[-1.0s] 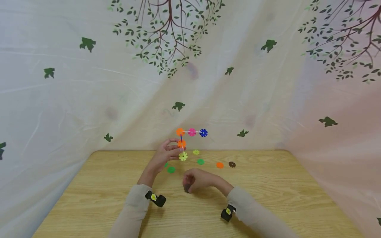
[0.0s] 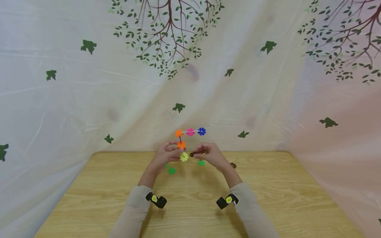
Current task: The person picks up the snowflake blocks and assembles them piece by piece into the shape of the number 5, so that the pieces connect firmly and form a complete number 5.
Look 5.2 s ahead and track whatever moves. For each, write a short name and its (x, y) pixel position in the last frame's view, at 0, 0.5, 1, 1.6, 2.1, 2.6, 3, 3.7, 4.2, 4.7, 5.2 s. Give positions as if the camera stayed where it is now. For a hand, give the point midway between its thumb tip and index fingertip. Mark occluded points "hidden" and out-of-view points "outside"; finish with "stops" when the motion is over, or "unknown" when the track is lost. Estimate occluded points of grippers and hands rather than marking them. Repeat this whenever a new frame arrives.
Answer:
right hand: (195, 154) (193, 154) (192, 154) (192, 151) (192, 152) (193, 154) (192, 154) (191, 154) (194, 154) (204, 158) (216, 162)

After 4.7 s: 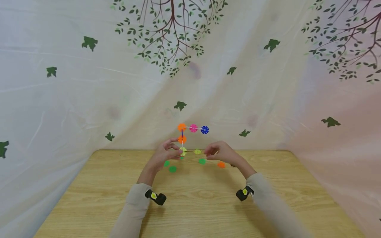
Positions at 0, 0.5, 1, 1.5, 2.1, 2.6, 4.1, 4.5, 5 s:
orange snowflake block: (221, 165) (221, 165) (220, 164) (221, 164) (220, 165) (219, 164) (197, 149) stops
right hand: (206, 157) (217, 161) (221, 163) (222, 164) (221, 165) (219, 165) (198, 148) stops

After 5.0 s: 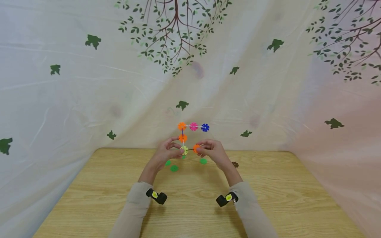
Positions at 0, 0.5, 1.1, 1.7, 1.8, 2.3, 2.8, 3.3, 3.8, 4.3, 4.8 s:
multicolored snowflake block assembly: (183, 138) (181, 138) (181, 140) (181, 141) (181, 141) (180, 141) (181, 141) (180, 142) stops
left hand: (183, 144) (184, 145) (185, 145) (186, 148) (186, 148) (186, 148) (186, 149) (186, 151) (189, 153) (192, 152) (192, 151)

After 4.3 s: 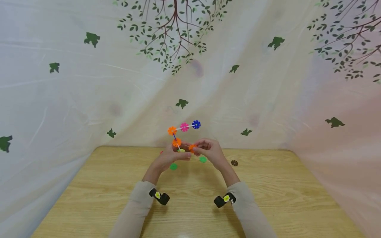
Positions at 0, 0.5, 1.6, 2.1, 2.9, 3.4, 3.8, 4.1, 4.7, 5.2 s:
brown snowflake block: (235, 163) (235, 163) (235, 163) (235, 163) (235, 163) (235, 163) (234, 162) (233, 162) (232, 162) (223, 162)
right hand: (194, 147) (195, 147) (195, 148) (196, 148) (213, 149) (231, 158) (233, 162) (233, 162) (233, 163) (223, 160)

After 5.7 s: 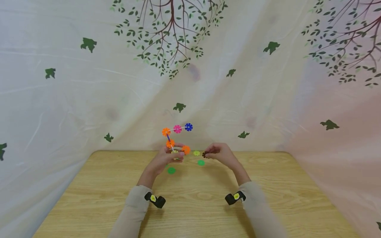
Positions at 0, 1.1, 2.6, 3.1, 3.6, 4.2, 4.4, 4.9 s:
multicolored snowflake block assembly: (170, 143) (169, 143) (168, 147) (165, 146) (163, 146) (161, 145) stops
orange snowflake block: (186, 150) (185, 148) (184, 151) (182, 152) (180, 151) (177, 150) stops
brown snowflake block: (205, 155) (192, 150) (192, 152) (189, 154) (186, 153) (183, 152) stops
left hand: (184, 150) (183, 148) (183, 150) (182, 151) (180, 150) (178, 149) stops
right hand: (206, 154) (194, 151) (191, 152) (189, 154) (185, 154) (187, 153) (195, 158) (200, 162)

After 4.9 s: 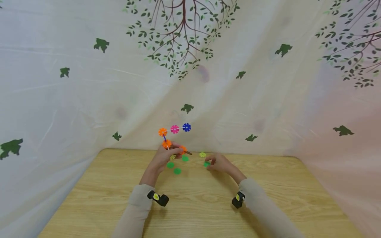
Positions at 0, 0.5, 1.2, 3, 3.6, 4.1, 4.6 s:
green snowflake block: (207, 164) (207, 165) (205, 164) (195, 152) stops
right hand: (207, 164) (207, 166) (205, 162) (195, 151) stops

